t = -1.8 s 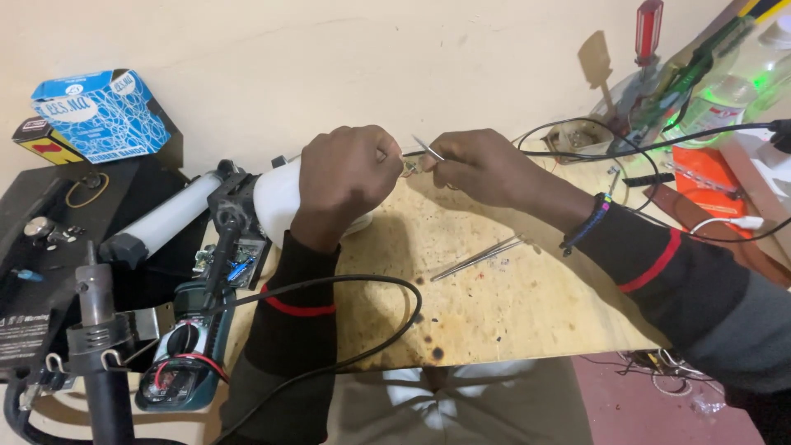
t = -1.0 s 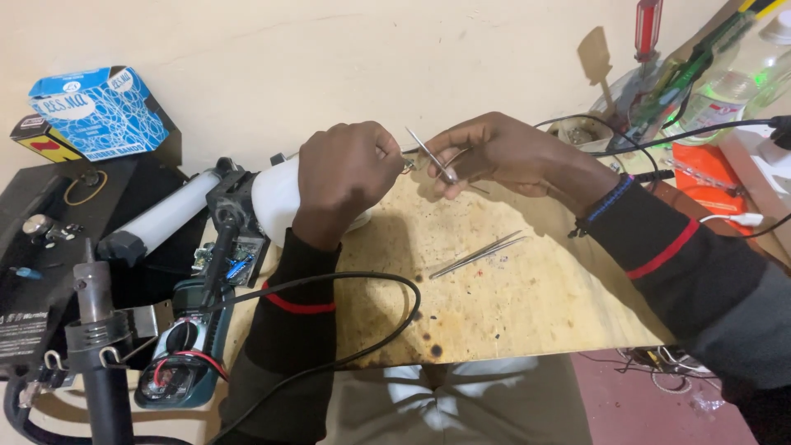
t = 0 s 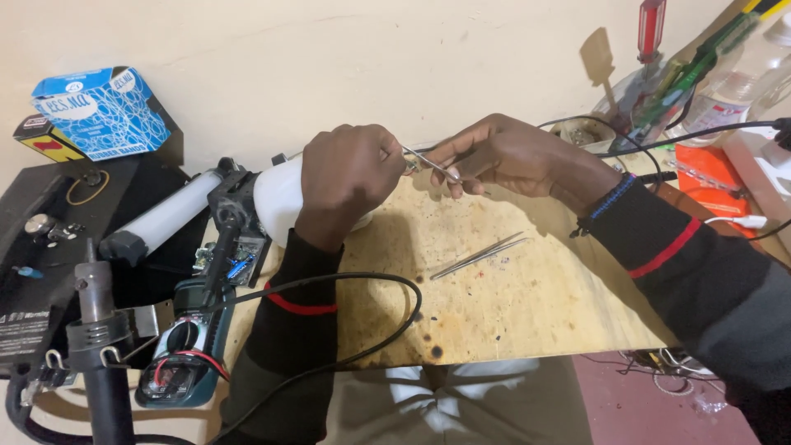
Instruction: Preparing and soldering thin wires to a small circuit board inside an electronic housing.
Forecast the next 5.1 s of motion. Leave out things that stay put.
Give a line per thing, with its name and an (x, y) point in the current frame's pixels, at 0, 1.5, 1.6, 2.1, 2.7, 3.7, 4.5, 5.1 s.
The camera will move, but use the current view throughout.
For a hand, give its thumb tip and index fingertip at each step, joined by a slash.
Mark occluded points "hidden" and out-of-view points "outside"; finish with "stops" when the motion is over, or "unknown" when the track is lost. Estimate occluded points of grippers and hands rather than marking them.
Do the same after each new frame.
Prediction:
left hand: (385, 150)/(382, 177) (385, 157)/(385, 180) (386, 158)/(386, 179) (387, 155)/(381, 182) (398, 157)/(397, 161) (387, 153)/(393, 156) (387, 158)/(400, 170) (385, 165)/(403, 170)
right hand: (457, 175)/(426, 166) (507, 171)/(500, 170) (506, 176)/(502, 172) (502, 183)/(506, 180) (496, 184)/(497, 176) (421, 186)/(406, 159) (417, 170)/(414, 162) (416, 170)/(416, 163)

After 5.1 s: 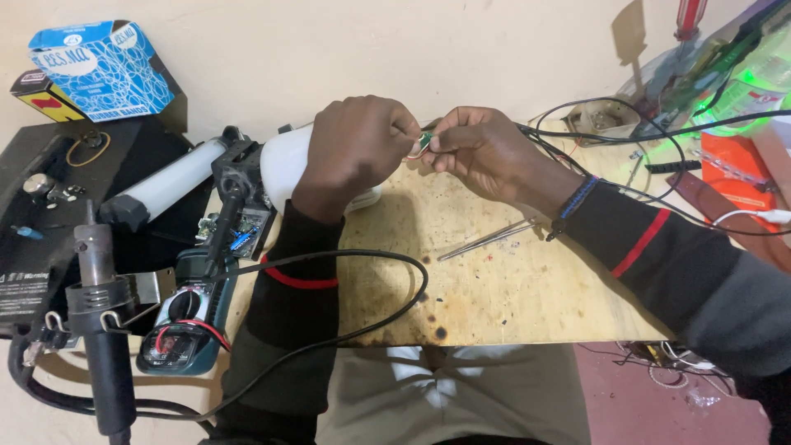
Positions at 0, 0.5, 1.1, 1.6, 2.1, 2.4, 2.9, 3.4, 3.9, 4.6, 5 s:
left hand: (401, 140)/(420, 145) (405, 135)/(416, 150) (398, 137)/(405, 165) (398, 138)/(406, 163) (402, 138)/(408, 164) (400, 139)/(404, 166) (402, 136)/(407, 162) (407, 136)/(416, 138) (404, 138)/(419, 120) stops
right hand: (433, 147)/(434, 140) (431, 149)/(432, 140) (429, 150)/(431, 141) (429, 151)/(431, 142) (428, 151)/(430, 142) (428, 152)/(430, 143) (427, 152)/(429, 142) (423, 151)/(426, 138) (424, 154)/(422, 131) (416, 150)/(425, 137) (414, 151)/(422, 139)

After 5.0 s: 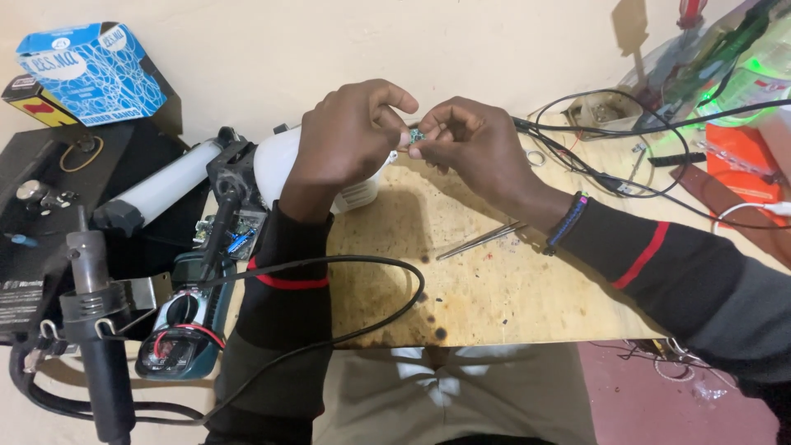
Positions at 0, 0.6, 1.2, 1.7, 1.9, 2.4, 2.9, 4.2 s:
black soldering iron: (220, 227) (220, 227) (220, 227) (130, 269) (287, 16) (499, 87) (485, 97) (486, 106)
left hand: (403, 131)/(414, 112) (393, 135)/(408, 113) (389, 147)/(412, 120) (390, 137)/(415, 120) (404, 132)/(404, 121) (391, 141)/(405, 122) stops
right hand: (410, 146)/(418, 134) (430, 133)/(420, 131) (251, 181)/(219, 170) (120, 219)/(147, 240) (393, 77)/(367, 80) (478, 89)/(494, 85) (456, 97)/(477, 97) (456, 102)/(477, 112)

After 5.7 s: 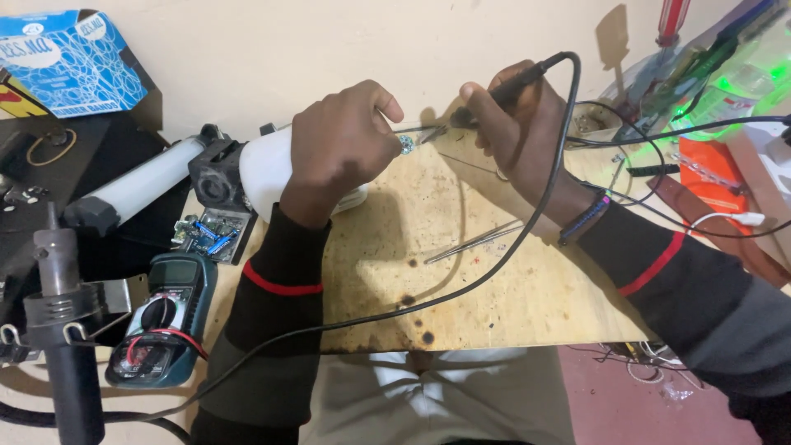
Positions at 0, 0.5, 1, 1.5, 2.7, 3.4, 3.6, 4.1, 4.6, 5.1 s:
black soldering iron: (492, 98) (477, 105) (486, 101) (474, 109) (479, 105) (392, 88) (404, 90) (499, 86) (483, 94) (483, 97)
small green circuit board with thin wires: (405, 145) (405, 143) (404, 142) (405, 144) (389, 154) (388, 182) (397, 185) (397, 161) (394, 149) (393, 150)
white plastic electronic housing: (269, 173) (269, 171) (267, 170) (268, 171) (250, 178) (300, 202) (303, 207) (304, 192) stops
left hand: (380, 141)/(395, 123) (382, 141)/(394, 123) (379, 140)/(393, 123) (382, 141)/(394, 124) (370, 158)/(380, 133) (381, 185)/(378, 173) (378, 181)/(384, 173) (382, 164)/(386, 147) (372, 150)/(381, 133) (373, 153)/(381, 134)
right hand: (466, 85)/(489, 94) (451, 98)/(473, 102) (460, 90)/(479, 101) (449, 104)/(471, 108) (457, 98)/(475, 107) (365, 105)/(369, 119) (366, 104)/(376, 118) (478, 81)/(482, 96) (466, 94)/(470, 101) (461, 93)/(464, 103)

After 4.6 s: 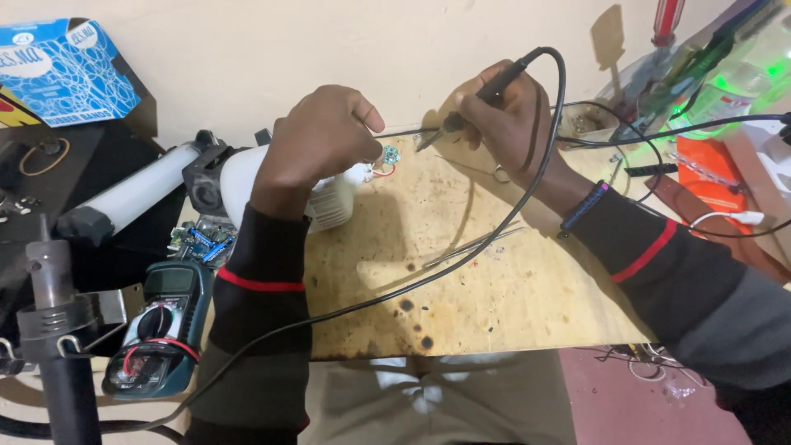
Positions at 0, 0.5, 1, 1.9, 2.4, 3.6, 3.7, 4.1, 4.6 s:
black soldering iron: (480, 98) (479, 101) (478, 101) (478, 96) (475, 100) (475, 103) (473, 107) (473, 110) (470, 119)
left hand: (368, 156)/(378, 138) (369, 159)/(377, 140) (371, 162)/(378, 141) (378, 165)/(377, 142) (378, 168)/(378, 142) (376, 164)/(377, 142) stops
right hand: (462, 98)/(466, 105) (457, 97)/(460, 107) (457, 98)/(465, 105) (463, 80)/(470, 102) (462, 78)/(461, 114) (449, 92)/(468, 106) (447, 98)/(467, 106) (449, 100)/(465, 107) (440, 115)/(455, 116)

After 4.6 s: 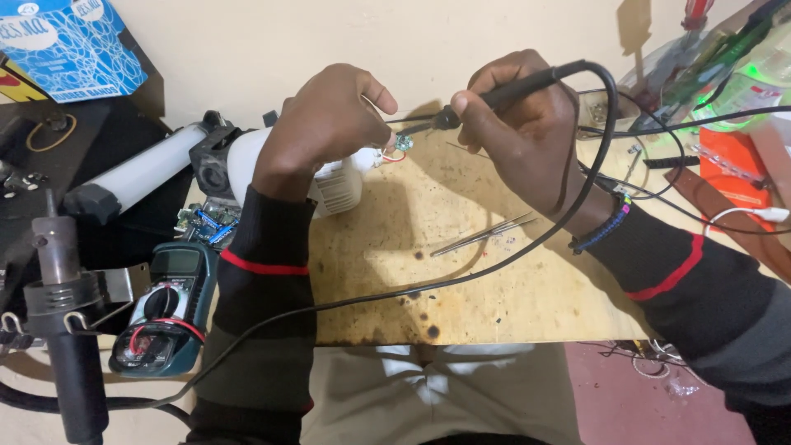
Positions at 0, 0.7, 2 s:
black soldering iron: (489, 100) (490, 111) (521, 78)
left hand: (386, 146)/(391, 123) (389, 147)/(390, 122) (381, 128)/(396, 117)
right hand: (458, 95)/(473, 97) (455, 107)/(466, 112) (495, 63)/(507, 75)

